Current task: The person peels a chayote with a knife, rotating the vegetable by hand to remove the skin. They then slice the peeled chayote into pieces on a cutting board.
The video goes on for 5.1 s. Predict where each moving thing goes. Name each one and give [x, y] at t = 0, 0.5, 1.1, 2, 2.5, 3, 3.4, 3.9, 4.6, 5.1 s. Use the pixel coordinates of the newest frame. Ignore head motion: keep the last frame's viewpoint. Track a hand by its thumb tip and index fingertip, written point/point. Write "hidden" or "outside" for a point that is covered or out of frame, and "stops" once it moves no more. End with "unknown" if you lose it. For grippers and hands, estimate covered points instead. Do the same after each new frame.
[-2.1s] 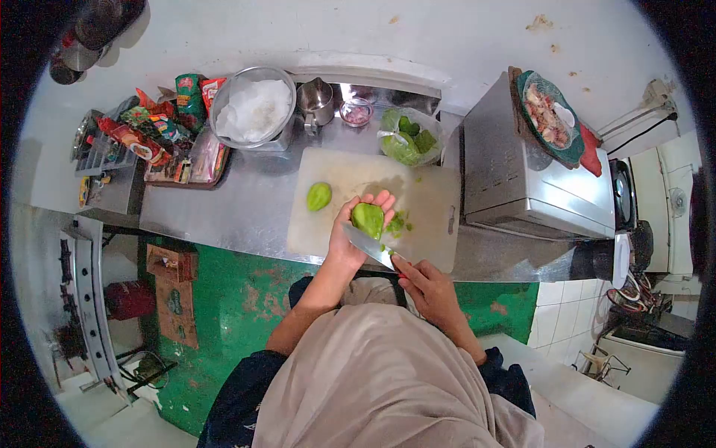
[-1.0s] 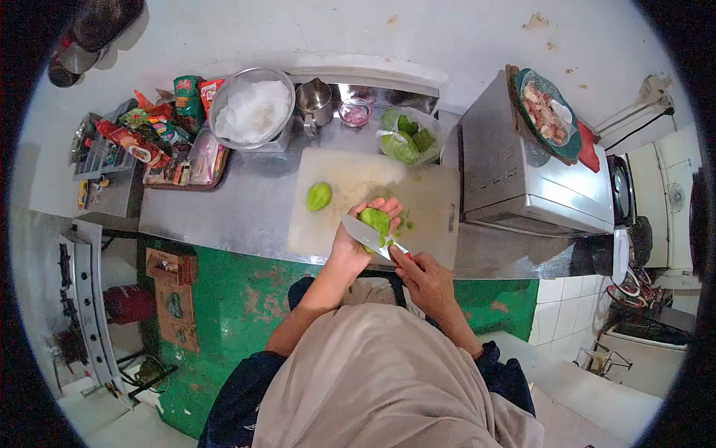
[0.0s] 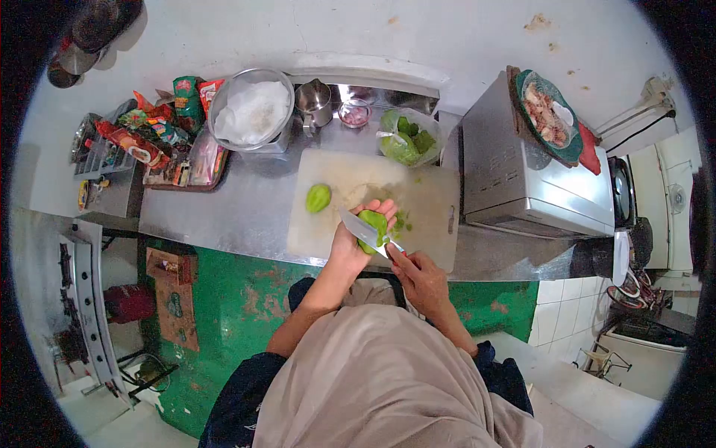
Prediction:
red-handled kitchen knife: [380, 244] [383, 244] [378, 238] [387, 245] [390, 245] [398, 229] [390, 249] [391, 242] [399, 225] [396, 234]
left hand: [359, 206]/[376, 203] [357, 205]/[373, 201] [352, 207]/[373, 202] [347, 207]/[361, 208] [354, 206]/[367, 207] [361, 206]/[374, 207] [359, 203]/[368, 203] [361, 205]/[369, 204] [374, 204]/[384, 207] [364, 200]/[376, 205]
right hand: [394, 272]/[390, 247] [396, 272]/[392, 248] [391, 266]/[388, 241] [399, 274]/[395, 250] [402, 272]/[398, 248] [408, 259]/[406, 234] [406, 276]/[401, 252] [403, 271]/[400, 248] [407, 250]/[405, 226] [407, 264]/[404, 241]

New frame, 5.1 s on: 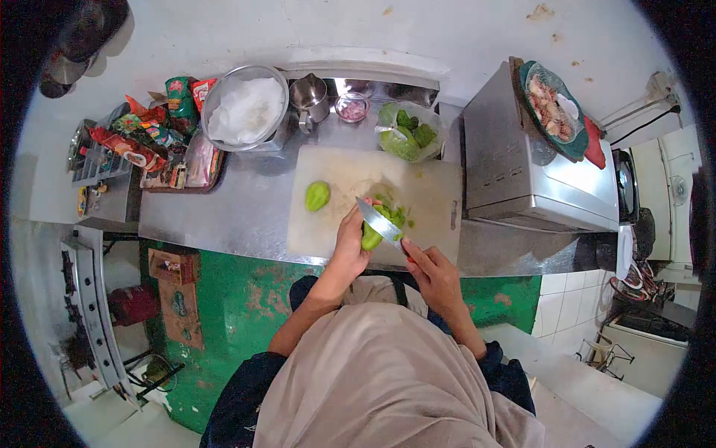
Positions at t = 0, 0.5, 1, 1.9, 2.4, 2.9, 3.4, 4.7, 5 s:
green chayote: [375, 228] [371, 229] [378, 236] [363, 221] [360, 219] [360, 223] [363, 228] stops
red-handled kitchen knife: [397, 235] [393, 241] [396, 223] [395, 235] [386, 253] [387, 257] [387, 255] [391, 244] [405, 238]
left hand: [363, 200]/[376, 204] [364, 200]/[374, 203] [370, 210]/[380, 209] [348, 204]/[361, 183] [343, 201]/[358, 176] [345, 205]/[362, 181] [348, 208]/[364, 188] [351, 208]/[367, 189] [353, 206]/[365, 188]
right hand: [409, 266]/[405, 242] [406, 270]/[402, 245] [405, 252]/[403, 227] [407, 266]/[406, 241] [404, 279]/[396, 253] [405, 282]/[398, 257] [404, 281]/[398, 257] [403, 268]/[398, 245] [417, 255]/[408, 243]

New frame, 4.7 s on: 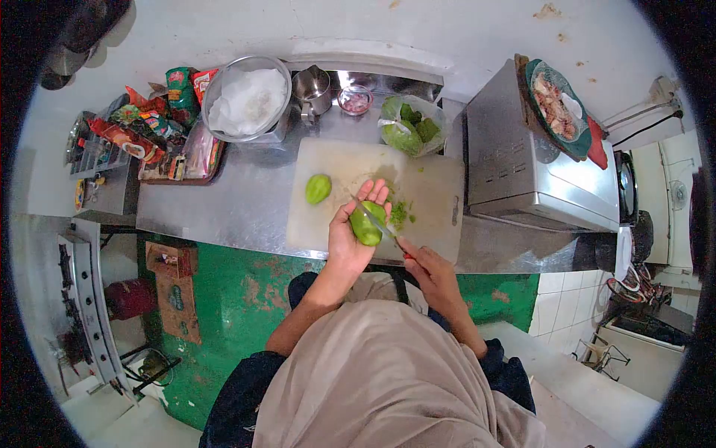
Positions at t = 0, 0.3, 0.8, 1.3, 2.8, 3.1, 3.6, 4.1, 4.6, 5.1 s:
green chayote: [367, 223] [368, 221] [383, 233] [387, 219] [361, 205] [359, 207] [360, 211] [368, 214] [381, 224] [379, 219]
red-handled kitchen knife: [394, 237] [408, 232] [410, 200] [427, 198] [393, 250] [389, 253] [389, 257] [387, 253] [393, 238] [394, 257]
left hand: [354, 201]/[370, 182] [356, 198]/[368, 181] [379, 205]/[389, 184] [373, 203]/[387, 196] [345, 180]/[360, 168] [345, 180]/[360, 174] [345, 185]/[359, 179] [357, 189]/[372, 183] [374, 199]/[392, 187] [368, 193]/[387, 182]
right hand: [406, 262]/[401, 239] [421, 249]/[411, 237] [396, 223]/[408, 201] [411, 215]/[422, 198] [410, 284]/[402, 258] [407, 287]/[398, 262] [406, 289]/[398, 266] [402, 285]/[396, 262] [406, 273]/[400, 249] [412, 289]/[406, 264]

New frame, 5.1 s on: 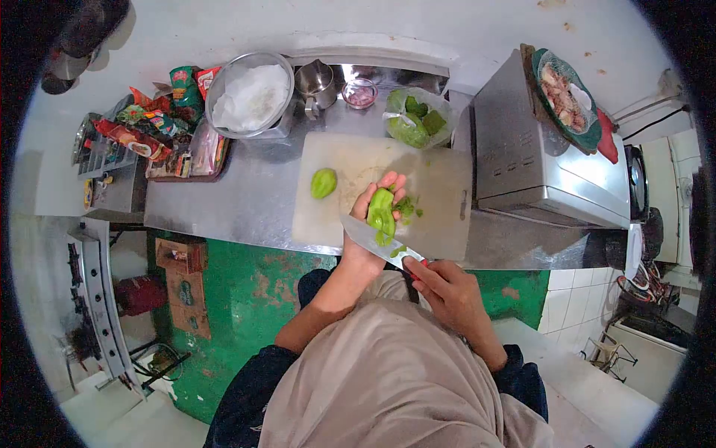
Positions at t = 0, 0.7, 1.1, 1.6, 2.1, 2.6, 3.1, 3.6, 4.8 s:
red-handled kitchen knife: [396, 253] [392, 247] [394, 231] [394, 248] [398, 237] [406, 228] [395, 242] [396, 232] [410, 241]
left hand: [370, 187]/[390, 176] [368, 188]/[386, 180] [376, 192]/[395, 183] [373, 189]/[396, 178] [386, 192]/[408, 184] [384, 190]/[407, 184] [383, 189]/[404, 182] [385, 196]/[405, 189] [369, 202]/[385, 189]
right hand: [415, 286]/[409, 260] [410, 281]/[402, 257] [411, 272]/[406, 244] [412, 282]/[407, 254] [413, 271]/[408, 244] [421, 266]/[419, 238] [416, 275]/[409, 246] [411, 267]/[406, 241] [422, 257]/[415, 241]

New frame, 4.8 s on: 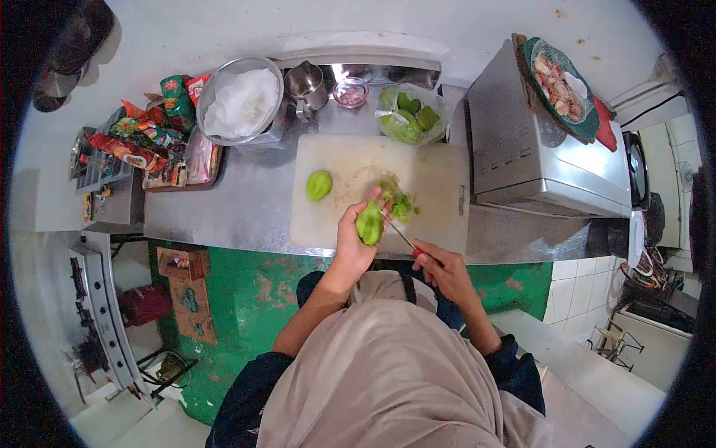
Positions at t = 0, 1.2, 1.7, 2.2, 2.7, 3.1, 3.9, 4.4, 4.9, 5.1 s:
green chayote: [370, 224] [369, 241] [378, 241] [387, 240] [397, 240] [392, 236] [384, 231] [378, 231] stops
red-handled kitchen knife: [407, 241] [417, 218] [414, 221] [435, 243] [433, 226] [424, 226] [446, 194] [439, 205] [427, 199] [424, 193]
left hand: [365, 203]/[380, 189] [379, 225]/[380, 202] [400, 252]/[420, 218] [394, 236]/[409, 203] [400, 245]/[416, 209] [399, 247]/[425, 219] [392, 231]/[393, 204] [381, 227]/[382, 204] [385, 227]/[374, 193] [388, 229]/[378, 195]
right hand: [420, 257]/[413, 241] [427, 245]/[432, 220] [426, 249]/[437, 223] [444, 267]/[452, 243] [447, 241]/[436, 237] [442, 245]/[431, 241] [451, 212]/[455, 198] [447, 221]/[446, 205] [438, 215]/[436, 202] [435, 206]/[433, 192]

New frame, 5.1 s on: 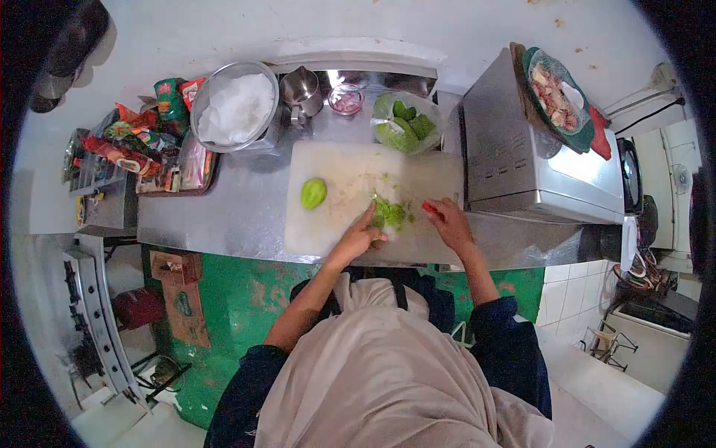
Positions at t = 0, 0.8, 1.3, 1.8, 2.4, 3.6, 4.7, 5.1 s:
green chayote: [371, 236] [366, 239] [370, 242] [366, 243] [366, 243] [368, 244] [368, 254] [355, 251]
red-handled kitchen knife: [418, 202] [429, 209] [415, 198] [424, 211] [418, 209] [414, 213] [420, 249] [424, 245]
left hand: [383, 237]/[373, 203] [376, 238]/[365, 205] [382, 240]/[369, 204] [373, 234]/[362, 202] [374, 235]/[364, 201] [377, 235]/[366, 200] [377, 244]/[367, 210] [361, 238]/[357, 211]
right hand: [430, 215]/[427, 201] [442, 226]/[438, 210] [429, 215]/[428, 202] [435, 228]/[433, 214] [432, 226]/[429, 212] [429, 224]/[426, 214] [426, 272]/[428, 259] [438, 262]/[436, 250]

